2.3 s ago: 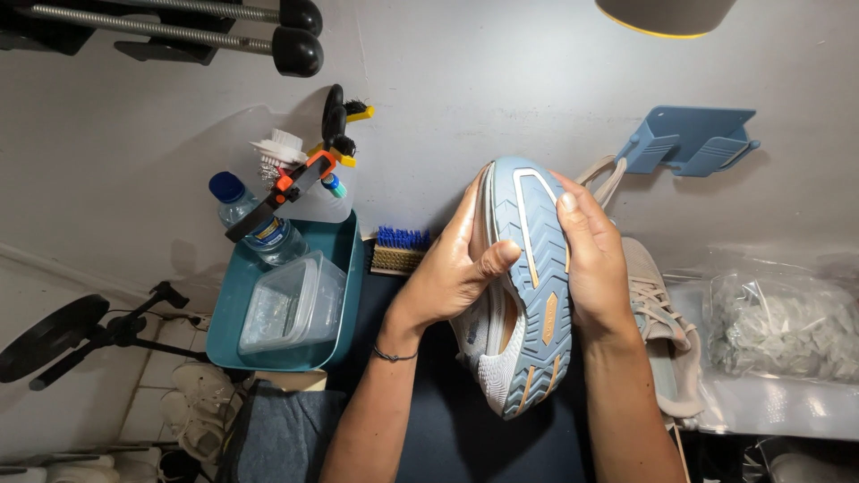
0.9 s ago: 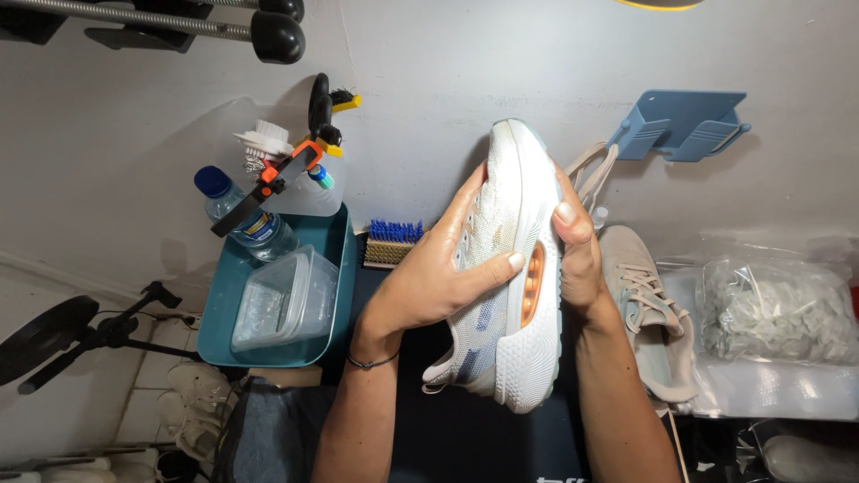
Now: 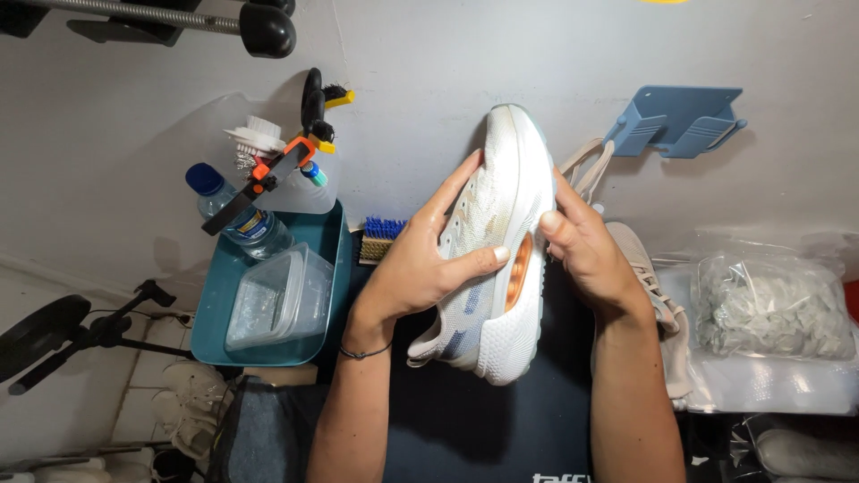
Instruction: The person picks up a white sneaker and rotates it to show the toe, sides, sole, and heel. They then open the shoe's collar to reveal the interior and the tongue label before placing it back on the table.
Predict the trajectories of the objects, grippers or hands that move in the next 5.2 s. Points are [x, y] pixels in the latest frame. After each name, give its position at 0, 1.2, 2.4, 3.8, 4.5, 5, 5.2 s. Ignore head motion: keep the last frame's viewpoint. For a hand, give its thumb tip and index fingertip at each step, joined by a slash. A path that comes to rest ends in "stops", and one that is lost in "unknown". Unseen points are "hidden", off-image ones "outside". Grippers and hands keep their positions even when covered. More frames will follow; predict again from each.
white sneaker without laces: [499, 248] [498, 242] [519, 257] [526, 258] stops
left hand: [505, 253]/[483, 153] [501, 262]/[481, 157] [452, 232]/[480, 236] [497, 317]/[491, 187] [500, 307]/[494, 187] [504, 301]/[500, 186] [503, 299]/[500, 186]
right hand: [544, 213]/[527, 154] [506, 272]/[526, 152] [561, 195]/[537, 189] [533, 213]/[517, 166] [540, 210]/[527, 161] [539, 219]/[528, 170] [539, 217]/[527, 168]

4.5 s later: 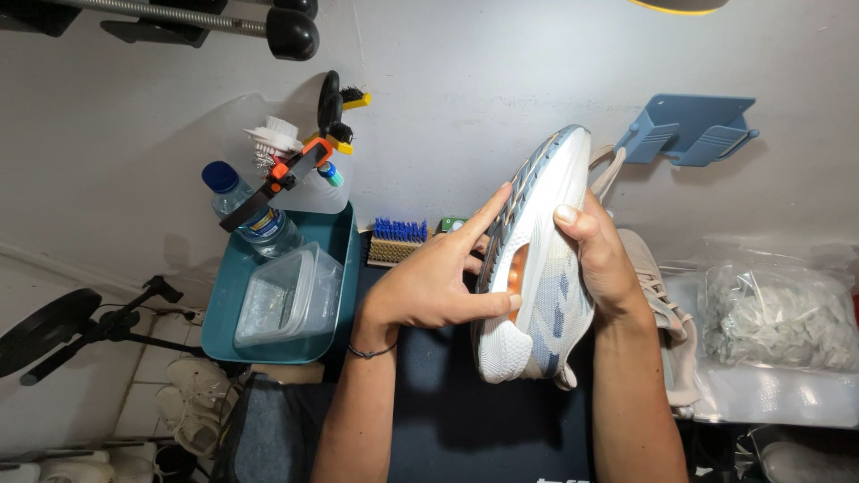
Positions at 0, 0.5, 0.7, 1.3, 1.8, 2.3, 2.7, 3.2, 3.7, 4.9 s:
white sneaker without laces: [540, 259] [539, 259] [538, 259] [536, 261] [517, 299] [518, 315] [507, 295] [507, 309] [489, 311] [482, 301]
left hand: [510, 310]/[506, 191] [515, 304]/[512, 190] [514, 302]/[512, 190] [491, 315]/[503, 204] [487, 319]/[503, 261] [509, 325]/[505, 262] [509, 279]/[478, 189] [514, 220]/[490, 190] [501, 268]/[463, 177] [494, 255]/[472, 207]
right hand: [551, 214]/[538, 166] [550, 223]/[539, 175] [550, 222]/[538, 173] [585, 218]/[604, 147] [562, 297]/[564, 253] [530, 358]/[533, 272] [539, 340]/[532, 273] [521, 287]/[537, 217] [502, 307]/[530, 198] [524, 302]/[527, 194]

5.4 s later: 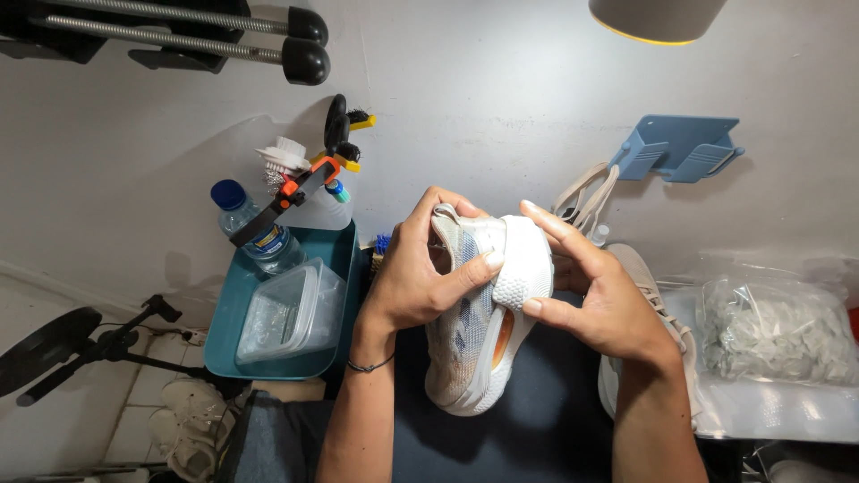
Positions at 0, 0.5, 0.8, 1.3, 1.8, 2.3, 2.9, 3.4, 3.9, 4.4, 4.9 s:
white sneaker without laces: [483, 309] [490, 310] [496, 313] [505, 321] [497, 307] [495, 302] [506, 313] [541, 324] [534, 325] stops
left hand: [492, 260]/[472, 217] [499, 257]/[476, 216] [509, 264]/[482, 220] [525, 295]/[499, 238] [520, 259]/[491, 225] [506, 250]/[485, 221] [490, 257]/[481, 234] [533, 288]/[546, 225] [520, 296]/[553, 213] [521, 238]/[565, 244] [514, 213]/[551, 216]
right hand: [518, 308]/[523, 207] [534, 283]/[530, 199] [545, 286]/[533, 206] [559, 314]/[535, 220] [520, 297]/[528, 198] [529, 277]/[512, 191] [564, 281]/[505, 229] [607, 243]/[543, 265] [577, 225]/[539, 252] [586, 212]/[561, 240] [588, 224]/[530, 244]

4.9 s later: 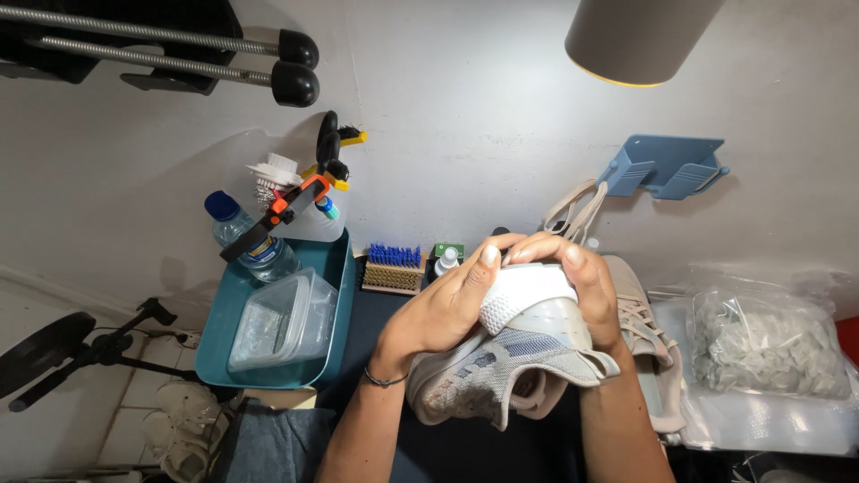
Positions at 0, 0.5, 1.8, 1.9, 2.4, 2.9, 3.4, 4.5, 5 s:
white sneaker without laces: [513, 349] [519, 353] [496, 361] [495, 359] [512, 366] [504, 364] [498, 369] [504, 372] [507, 352]
left hand: [494, 236]/[534, 235] [489, 245]/[517, 220] [480, 226]/[505, 216] [484, 233]/[506, 223] [494, 238]/[513, 237] [489, 239]/[510, 243] [487, 243]/[507, 248] [503, 266]/[496, 252] [500, 295]/[480, 262]
right hand: [570, 245]/[514, 262] [571, 251]/[519, 266] [529, 254]/[513, 232] [529, 250]/[511, 231] [536, 241]/[509, 248] [529, 239]/[514, 246] [535, 243]/[525, 246] [519, 245]/[511, 246] [518, 294]/[498, 285]

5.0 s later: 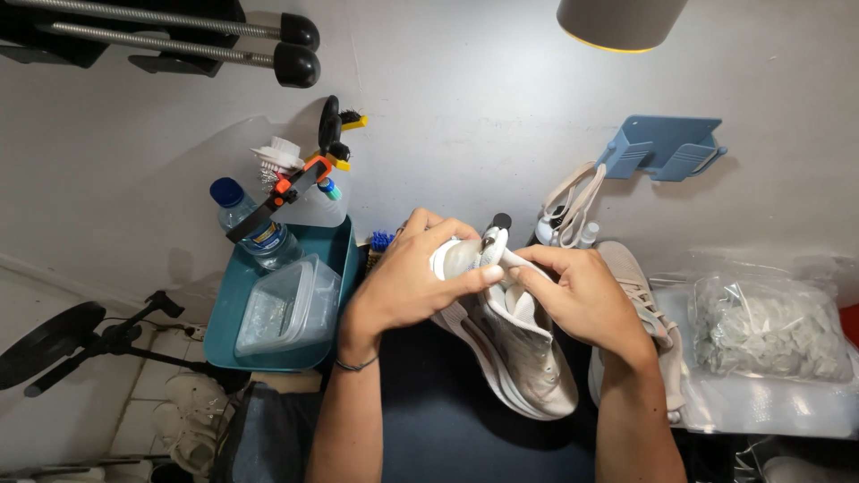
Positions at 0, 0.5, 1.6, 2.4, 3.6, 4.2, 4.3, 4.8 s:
white sneaker without laces: [507, 333] [475, 342] [469, 383] [483, 378] [488, 367] stops
left hand: [499, 275]/[480, 246] [489, 288]/[466, 295] [445, 359]/[441, 354] [481, 349]/[485, 341] [466, 313]/[472, 342] [467, 317]/[476, 340] [474, 325]/[479, 339] [483, 363]/[493, 350]
right hand: [518, 277]/[499, 269] [480, 305]/[477, 296] [491, 372]/[499, 362] [499, 321]/[500, 312] [525, 311]/[516, 308] [511, 327]/[509, 322] [524, 328]/[514, 320] [495, 390]/[502, 363]

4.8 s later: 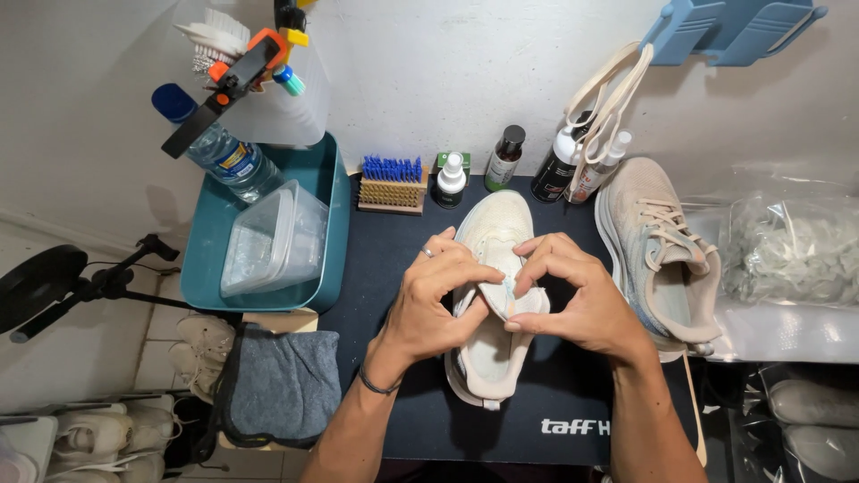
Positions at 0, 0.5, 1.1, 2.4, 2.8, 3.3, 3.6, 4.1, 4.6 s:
white sneaker without laces: [490, 298] [497, 302] [497, 302] [482, 285] [534, 295] [513, 297] [508, 304] [514, 302] [480, 321]
left hand: [491, 296]/[503, 281] [480, 316]/[475, 313] [488, 316]/[524, 317] [414, 246]/[474, 224] [485, 266]/[477, 218] [475, 269]/[477, 227] [491, 289]/[476, 214] [471, 266]/[484, 215] [439, 254]/[462, 258]
right hand: [505, 325]/[514, 296] [525, 266]/[533, 295] [532, 248]/[536, 237] [575, 231]/[547, 201] [582, 233]/[551, 236] [564, 224]/[533, 235] [516, 289]/[503, 230] [524, 286]/[512, 223] [524, 242]/[511, 230]

